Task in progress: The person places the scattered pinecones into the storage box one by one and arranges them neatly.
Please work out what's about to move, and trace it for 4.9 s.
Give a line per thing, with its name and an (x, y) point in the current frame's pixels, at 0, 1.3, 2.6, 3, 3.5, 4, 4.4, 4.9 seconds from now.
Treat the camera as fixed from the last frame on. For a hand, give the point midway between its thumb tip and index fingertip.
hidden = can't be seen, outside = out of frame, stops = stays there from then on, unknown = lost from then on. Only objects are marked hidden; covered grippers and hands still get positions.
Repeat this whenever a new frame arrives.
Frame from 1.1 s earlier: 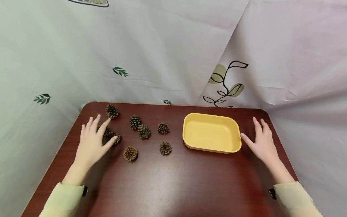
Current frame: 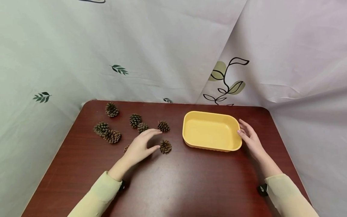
small brown pinecone: (165, 146) (165, 145) (179, 130) (190, 130) (194, 137) (193, 139) stops
left hand: (158, 140) (167, 146) (177, 129) (189, 130) (194, 139) (193, 141) (193, 141) (193, 138)

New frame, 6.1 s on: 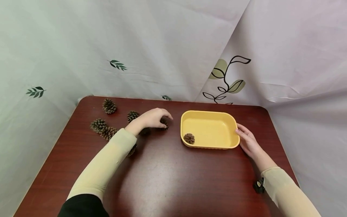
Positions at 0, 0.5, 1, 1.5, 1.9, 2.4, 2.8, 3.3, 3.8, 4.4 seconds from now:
brown pinecone: (164, 123) (164, 124) (164, 124) (163, 123) (164, 118) (175, 114) (186, 117) (199, 124) (203, 131) (202, 135)
left hand: (166, 124) (164, 127) (163, 127) (163, 125) (167, 120) (178, 115) (189, 118) (202, 125) (206, 133) (204, 138)

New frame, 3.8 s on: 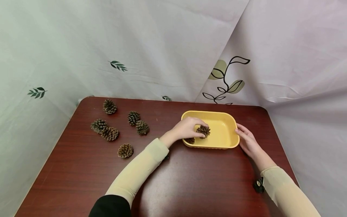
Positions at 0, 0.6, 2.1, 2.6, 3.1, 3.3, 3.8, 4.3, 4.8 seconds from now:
brown pinecone: (203, 131) (202, 135) (202, 138) stops
left hand: (206, 133) (204, 138) (203, 140) (202, 140) (200, 140) (200, 139) (189, 132) (168, 127) (147, 130)

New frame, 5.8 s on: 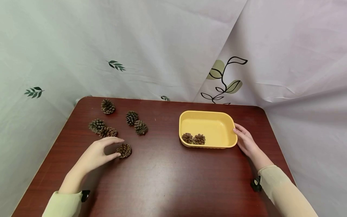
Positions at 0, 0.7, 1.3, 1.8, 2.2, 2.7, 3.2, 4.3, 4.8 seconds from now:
round light brown pinecone: (124, 151) (124, 150) (129, 147) (144, 140) (160, 132) (184, 126) (202, 128) (211, 136) (210, 137)
left hand: (118, 149) (119, 152) (124, 149) (140, 141) (157, 134) (182, 127) (202, 129) (213, 138) (212, 140)

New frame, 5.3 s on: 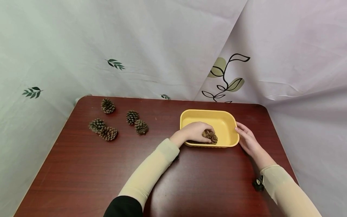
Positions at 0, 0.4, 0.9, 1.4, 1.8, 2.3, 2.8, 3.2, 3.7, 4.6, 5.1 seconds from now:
left hand: (211, 139) (212, 139) (208, 134) (196, 125) (180, 120) (158, 119) (140, 122) (137, 125) (137, 126) (139, 129) (144, 129)

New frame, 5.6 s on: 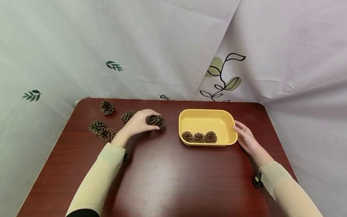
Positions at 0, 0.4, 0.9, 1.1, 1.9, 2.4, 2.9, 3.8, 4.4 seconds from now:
dark greenish pinecone: (157, 121) (167, 118) (186, 117) (196, 118) (220, 125) (224, 130) (223, 135) stops
left hand: (157, 122) (169, 119) (188, 119) (198, 120) (223, 127) (227, 132) (226, 137) (227, 138) (225, 134)

